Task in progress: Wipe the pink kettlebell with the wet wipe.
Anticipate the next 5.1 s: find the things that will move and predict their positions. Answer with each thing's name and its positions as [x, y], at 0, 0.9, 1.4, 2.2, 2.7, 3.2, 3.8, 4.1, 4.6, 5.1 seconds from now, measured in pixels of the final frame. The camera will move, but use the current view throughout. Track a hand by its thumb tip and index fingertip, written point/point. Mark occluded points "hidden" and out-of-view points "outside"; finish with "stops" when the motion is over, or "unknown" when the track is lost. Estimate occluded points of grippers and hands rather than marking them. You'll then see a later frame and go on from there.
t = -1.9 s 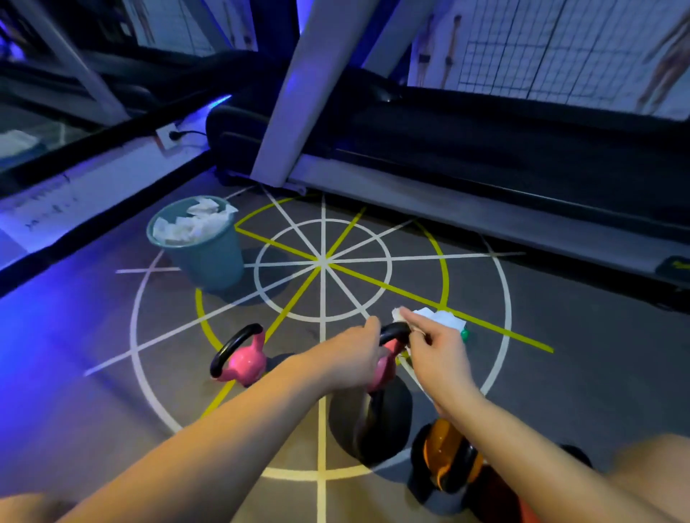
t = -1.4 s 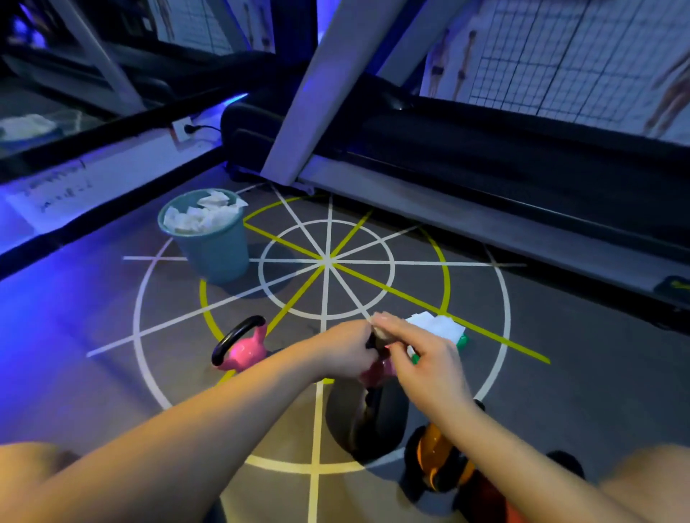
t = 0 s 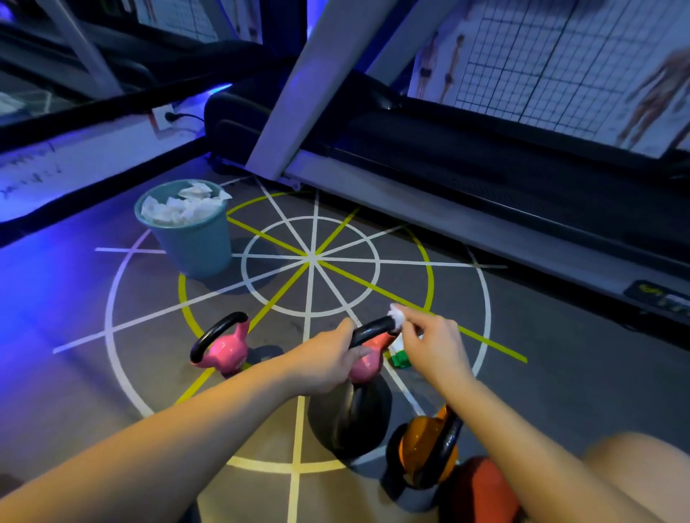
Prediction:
pink kettlebell with black handle: [367, 357] [367, 357] [364, 354] [350, 354] [353, 360] [365, 359] [361, 361] [362, 362] [359, 356] [355, 357]
crumpled white wet wipe: [396, 319] [396, 318] [396, 311] [356, 311] [350, 320] [359, 336] [368, 333] [359, 332] [340, 327] [323, 310]
left hand: [371, 347]/[360, 344] [366, 348]/[355, 346] [364, 344]/[355, 343] [347, 341]/[337, 338] [346, 343]/[357, 332] [362, 352]/[356, 316] [349, 333]/[383, 307] [354, 331]/[365, 328] [334, 326]/[347, 314] [316, 313]/[336, 292]
right hand: [407, 321]/[390, 306] [402, 328]/[384, 314] [399, 321]/[387, 315] [364, 340]/[352, 304] [363, 345]/[346, 306] [383, 335]/[369, 320] [367, 341]/[375, 307] [359, 346]/[373, 331] [365, 341]/[368, 333] [361, 341]/[364, 336]

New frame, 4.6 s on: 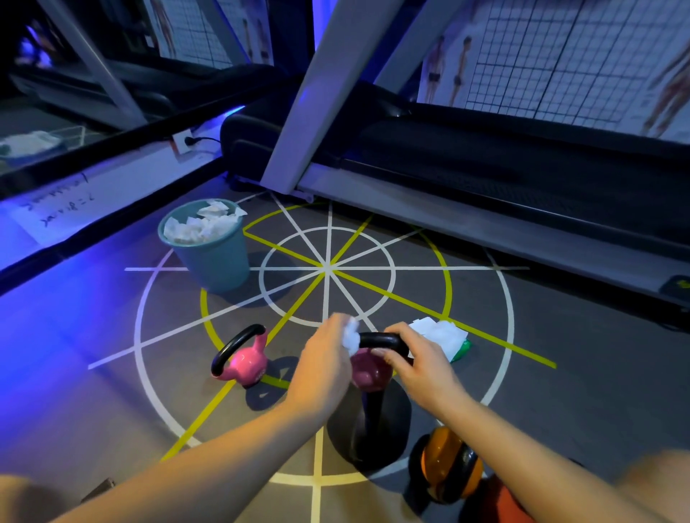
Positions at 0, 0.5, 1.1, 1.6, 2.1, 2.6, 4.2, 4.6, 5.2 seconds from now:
pink kettlebell with black handle: [371, 366] [366, 366] [371, 366] [373, 362] [378, 360] [371, 360] [372, 362] [374, 362] [391, 362]
crumpled white wet wipe: [350, 336] [333, 320] [362, 344] [363, 324] hidden hidden [339, 336] [342, 336] [386, 321]
left hand: [344, 336]/[357, 323] [327, 324]/[345, 302] [344, 349]/[367, 300] [347, 323]/[357, 292] [362, 345]/[380, 299] [341, 324]/[366, 287] [334, 347]/[329, 324] [335, 345]/[331, 318] [376, 334]/[375, 276]
right hand: [377, 350]/[379, 342] [372, 350]/[375, 345] [378, 349]/[375, 340] [383, 342]/[380, 332] [390, 341]/[387, 333] [383, 343]/[387, 342] [402, 349]/[392, 344] [400, 347]/[390, 342] [380, 333]/[368, 320]

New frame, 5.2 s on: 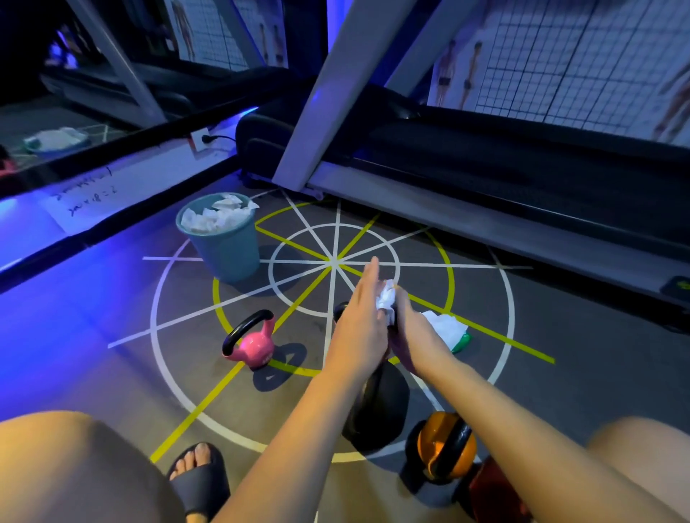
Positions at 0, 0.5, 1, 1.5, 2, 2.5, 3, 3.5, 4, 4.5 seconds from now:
pink kettlebell with black handle: [388, 338] [369, 340] [373, 345] [373, 342] [370, 341] [372, 343] [377, 344] [375, 345] [370, 344] [380, 347]
crumpled white wet wipe: [385, 299] [374, 308] [390, 312] [403, 319] [396, 326] [390, 332] [386, 326] [385, 326] [385, 326] [397, 324]
left hand: [375, 310]/[376, 257] [371, 308]/[363, 272] [375, 326]/[367, 304] [371, 314]/[362, 310] [361, 312]/[357, 313] [366, 313]/[363, 314] [373, 310]/[372, 309] [377, 314]/[377, 313] [371, 309]/[373, 306] [384, 311]/[385, 308]
right hand: [379, 311]/[368, 300] [384, 335]/[370, 318] [387, 328]/[384, 328] [403, 322]/[405, 347] [396, 333]/[396, 347] [387, 341]/[395, 351] [385, 325]/[398, 307] [386, 353]/[382, 329] [391, 361]/[383, 338] [403, 369]/[395, 342]

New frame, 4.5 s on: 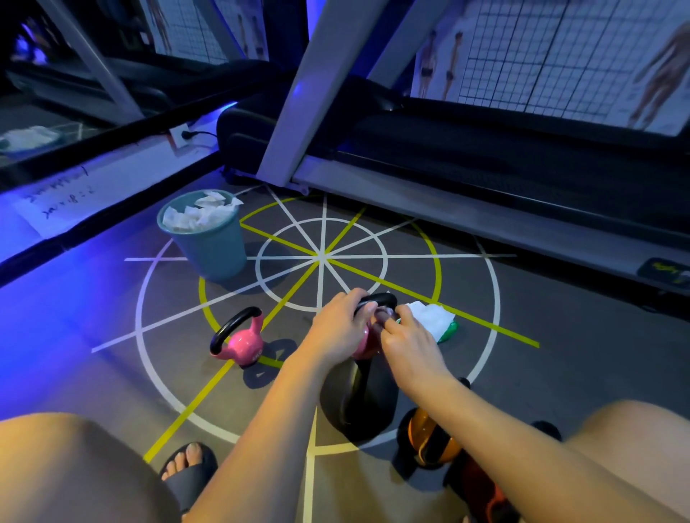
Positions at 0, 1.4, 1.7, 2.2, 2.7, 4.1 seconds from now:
left hand: [371, 302]/[371, 300] [361, 297]/[363, 298] [366, 299]/[367, 295] [372, 299]/[372, 298] [366, 292]/[367, 301] [357, 299]/[369, 289]
right hand: [391, 358]/[382, 333] [388, 307]/[392, 321] [378, 311]/[389, 323] [393, 309]/[393, 320] [386, 302]/[369, 305] [367, 316]/[367, 305]

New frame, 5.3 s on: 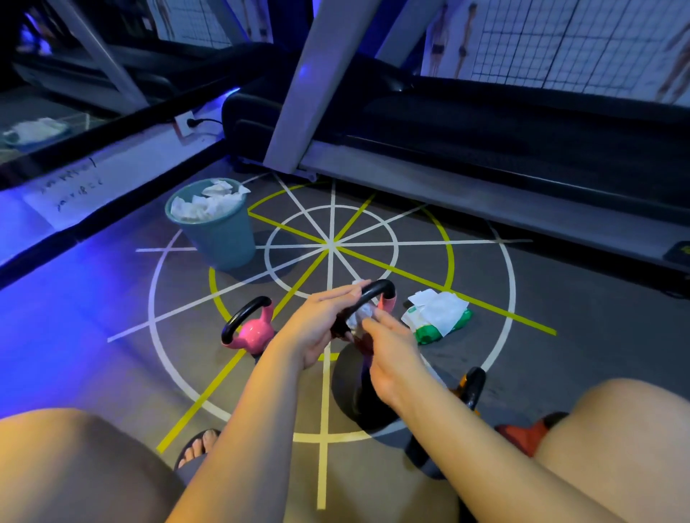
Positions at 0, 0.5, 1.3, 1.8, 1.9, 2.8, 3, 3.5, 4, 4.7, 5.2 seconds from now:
crumpled white wet wipe: [361, 313] [354, 316] [360, 318] [364, 320] [367, 319] [362, 326] [359, 329] [375, 310] [370, 306] [359, 324] [366, 316]
left hand: [361, 292]/[374, 285] [350, 287]/[363, 277] [373, 290]/[388, 282] [365, 294]/[376, 285] [366, 295]/[377, 286] [370, 293]/[380, 284] [366, 288]/[377, 280] [370, 288]/[381, 280] [372, 282]/[384, 276] [365, 285]/[377, 277] [371, 286]/[381, 278]
right hand: [359, 318]/[356, 302] [358, 310]/[354, 300] [374, 314]/[371, 315] [356, 325]/[348, 314] [363, 320]/[355, 306] [376, 338]/[368, 327] [361, 329]/[355, 329] [378, 317]/[374, 312] [368, 306]/[373, 292] [354, 334]/[348, 318] [364, 315]/[359, 303]

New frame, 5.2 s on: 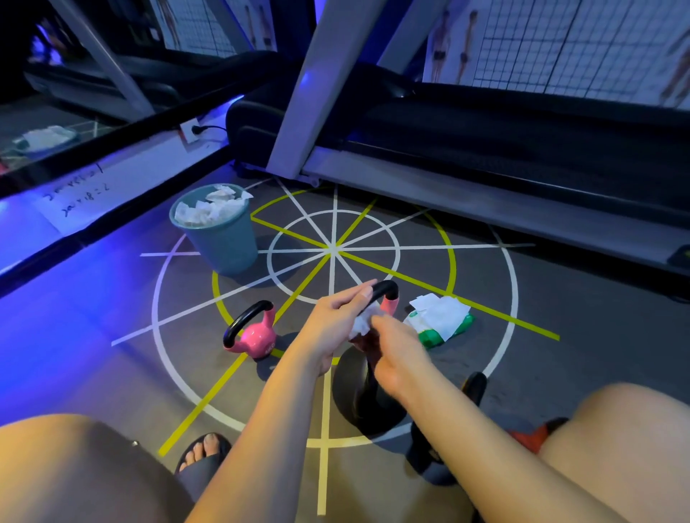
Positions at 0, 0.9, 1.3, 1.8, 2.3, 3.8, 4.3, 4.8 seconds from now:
crumpled white wet wipe: [365, 320] [415, 280] [439, 261] [393, 315] [394, 319] [379, 287] [408, 326] [393, 298]
left hand: [370, 290]/[380, 282] [377, 289]/[387, 280] [363, 285]/[377, 279] [349, 283]/[366, 279] [363, 294]/[380, 289] [378, 288]/[371, 302] [395, 293]/[382, 304] [370, 283]/[363, 301]
right hand: [363, 319]/[359, 307] [394, 314]/[397, 316] [446, 256]/[447, 258] [405, 314]/[399, 291] [381, 322]/[379, 308] [382, 303]/[372, 286] [395, 342]/[385, 307] [391, 287]/[385, 278]

